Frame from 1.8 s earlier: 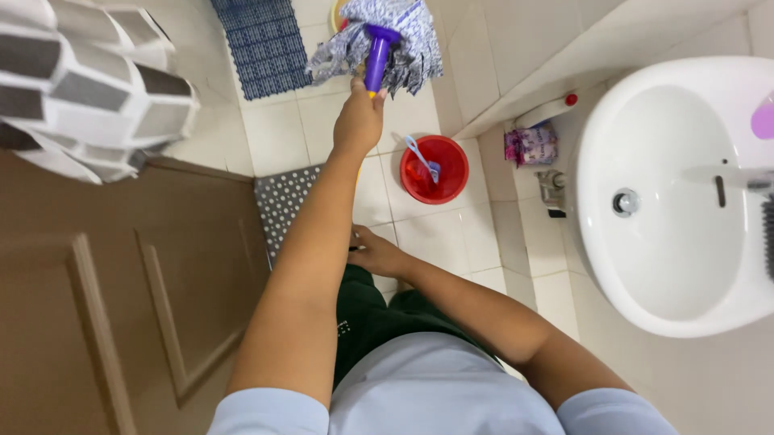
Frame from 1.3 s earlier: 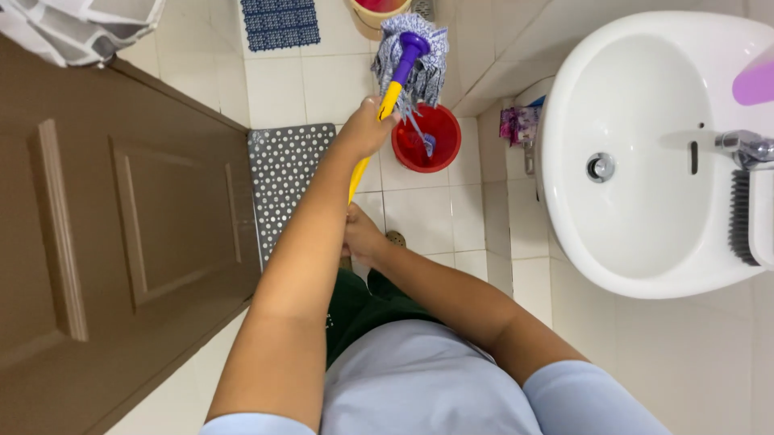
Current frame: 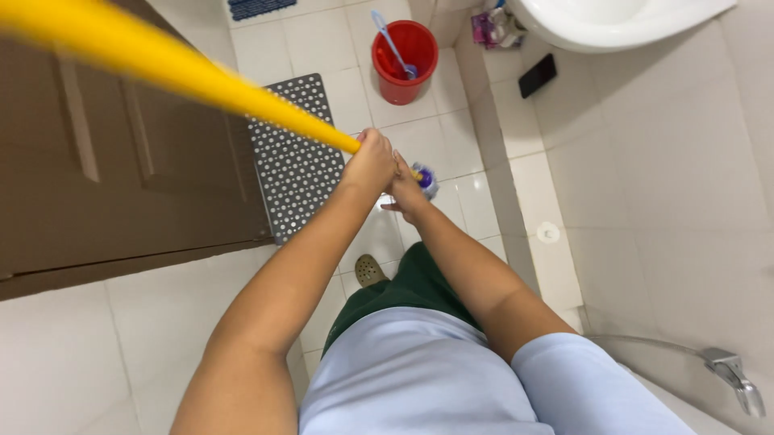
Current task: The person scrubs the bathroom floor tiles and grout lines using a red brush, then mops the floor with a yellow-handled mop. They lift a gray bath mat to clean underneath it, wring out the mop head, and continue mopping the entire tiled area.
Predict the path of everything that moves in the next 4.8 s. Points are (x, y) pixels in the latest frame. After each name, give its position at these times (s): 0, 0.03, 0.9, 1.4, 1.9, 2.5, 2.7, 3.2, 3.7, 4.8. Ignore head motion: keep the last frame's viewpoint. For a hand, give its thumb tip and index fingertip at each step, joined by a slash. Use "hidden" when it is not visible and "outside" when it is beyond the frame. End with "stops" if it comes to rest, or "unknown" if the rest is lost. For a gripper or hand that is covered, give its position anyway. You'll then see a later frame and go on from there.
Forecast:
yellow-handled string mop: (348, 144) (352, 137) (626, 113) (653, 113) (609, 139) (501, 207) stops
light blue toilet brush: (393, 46) (393, 46) (393, 46) (393, 46) (393, 46) (393, 46) (393, 46) (393, 46) (393, 22) outside
left hand: (383, 167)/(375, 156) (389, 166)/(382, 155) (651, 121)/(698, 103) (645, 130)/(673, 116) (561, 65)/(591, 44) (340, 9)/outside outside outside (319, 23)/(322, 15) (332, 17)/(336, 8)
right hand: (383, 174)/(395, 154) (385, 178)/(396, 158) (520, 173)/(527, 166) (595, 126)/(598, 115) (592, 117)/(599, 122) (420, 97)/(439, 93) (386, 57)/(396, 60) (375, 45)/(385, 49) (389, 35)/(398, 49) (343, 29)/(361, 25)

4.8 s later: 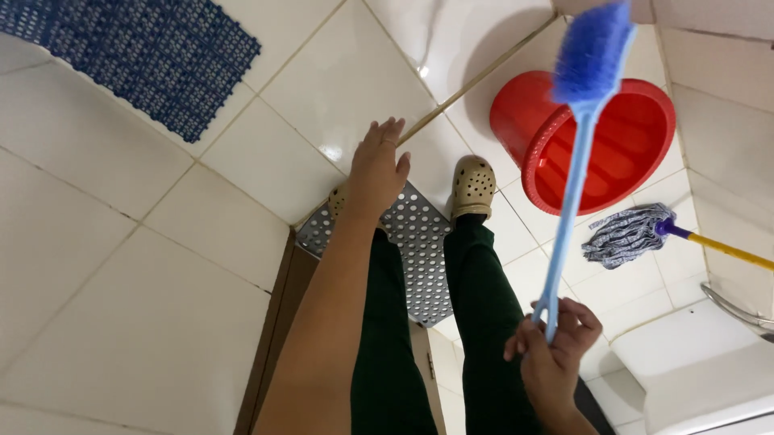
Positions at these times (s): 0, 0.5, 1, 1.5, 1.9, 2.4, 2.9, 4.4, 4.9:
light blue toilet brush: (578, 169) (585, 182) (645, 174) stops
red scrub brush: hidden hidden (539, 173) (573, 182) (655, 193) (590, 125) (462, 121) (491, 8) (485, 14)
red plastic bucket: (587, 143) (587, 143) (587, 143) (587, 143) (596, 141) (640, 117) stops
left hand: (406, 156)/(400, 122) (486, 179)/(486, 144) (468, 179)/(466, 143) (531, 197)/(526, 144) (542, 177)/(530, 153) (515, 179)/(507, 153) (385, 153)/(370, 124) (365, 123)/(348, 75) (384, 132)/(368, 80)
right hand: (528, 321)/(565, 301) (586, 249)/(600, 238) (547, 144)/(542, 153) (583, 211)/(583, 209) (630, 285)/(656, 258) (588, 211)/(608, 192) (475, 173)/(480, 154) (461, 60)/(466, 36) (468, 85)/(474, 68)

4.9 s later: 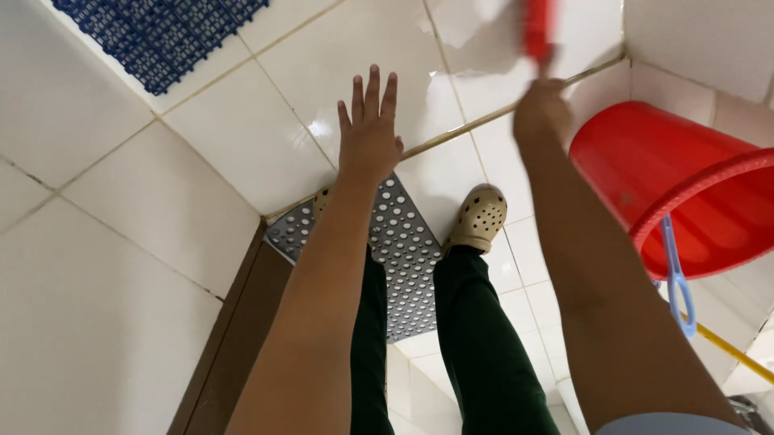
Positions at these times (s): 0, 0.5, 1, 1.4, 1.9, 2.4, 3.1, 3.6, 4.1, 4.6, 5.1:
red scrub brush: (538, 30) (543, 76) (349, 84) (447, 88) (544, 226) (497, 334) (597, 374) (558, 412) (524, 402) (520, 308) (522, 287)
left hand: (395, 141)/(392, 74) (358, 173)/(345, 112) (268, 167)/(254, 118) (338, 197)/(324, 149) (444, 293)/(475, 243) (479, 344)/(520, 297) (498, 422)/(496, 389) outside outside/(487, 418) (483, 345)/(483, 326) (467, 332)/(461, 311)
right hand: (495, 105)/(508, 88) (523, 150)/(552, 126) (410, 149)/(409, 137) (475, 173)/(484, 155) (514, 299)/(551, 268) (490, 380)/(492, 368) (582, 412)/(589, 397) outside/(548, 430) outside/(539, 423) (522, 341)/(535, 328) (527, 336)/(542, 323)

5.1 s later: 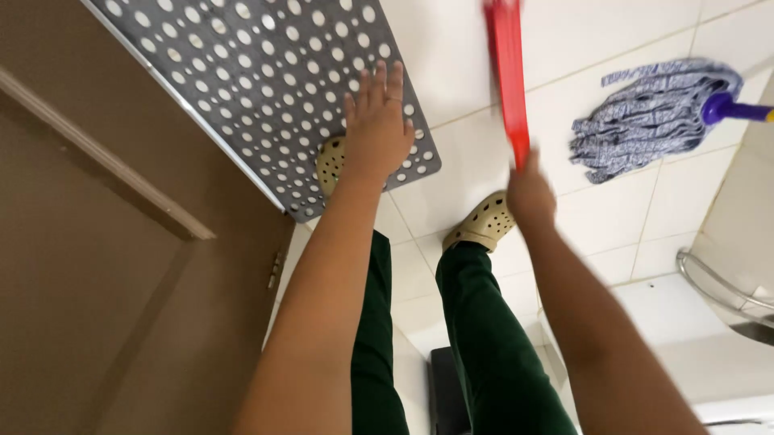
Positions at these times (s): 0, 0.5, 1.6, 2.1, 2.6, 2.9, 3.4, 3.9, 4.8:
red scrub brush: (509, 75) outside outside (514, 108) (506, 8) (519, 159) outside outside outside
left hand: (406, 121)/(395, 63) (403, 112)/(387, 54) (397, 114)/(380, 50) (411, 115)/(398, 48) (392, 136)/(377, 68) (337, 90)/outside outside outside outside
right hand: (511, 167)/(537, 144) (511, 19)/outside (544, 49)/(583, 21) (515, 190)/(538, 174) (511, 102)/(543, 72) (515, 173)/(511, 184) outside (506, 33)/(550, 23) outside

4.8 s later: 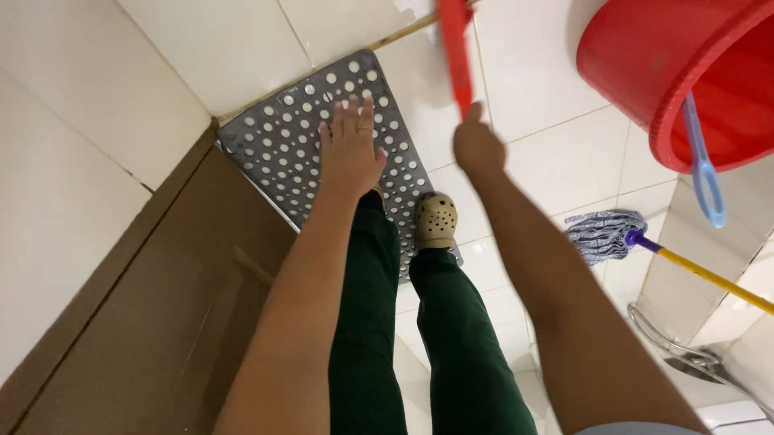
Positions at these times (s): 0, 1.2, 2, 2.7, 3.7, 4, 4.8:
red scrub brush: (456, 51) outside outside outside (270, 8) (77, 67) outside
left hand: (378, 151)/(365, 99) (425, 65)/outside (387, 82)/(362, 25) (270, 74)/(206, 44) (280, 58)/(223, 8) (244, 77)/(175, 33) (109, 140)/(46, 121)
right hand: (469, 128)/(485, 105) (551, 9)/outside (447, 26)/outside (494, 17)/outside (382, 104)/(399, 84) (278, 179)/(278, 159) (209, 183)/(233, 168)

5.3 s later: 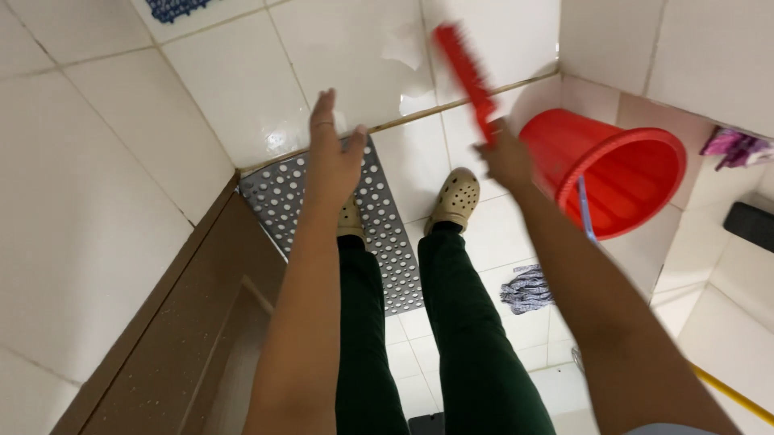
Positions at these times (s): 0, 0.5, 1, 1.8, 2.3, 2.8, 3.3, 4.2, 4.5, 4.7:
yellow-handled string mop: (714, 382) (714, 382) (714, 382) (714, 382) (714, 382) (714, 382) (714, 382) outside outside outside
red scrub brush: (466, 79) (605, 33) (592, 41) (520, 104) (493, 113) (574, 206) (607, 164) stops
left hand: (361, 127)/(329, 90) (401, 137)/(377, 105) (418, 120)/(397, 84) (415, 144)/(399, 111) (438, 154)/(416, 109) (509, 213)/(497, 146) (513, 423)/(523, 344) outside outside outside
right hand: (473, 148)/(490, 127) (590, 62)/(617, 44) (586, 61)/(600, 49) (508, 135)/(506, 141) (515, 195)/(525, 171) (572, 259)/(589, 241) outside/(577, 432) outside outside outside

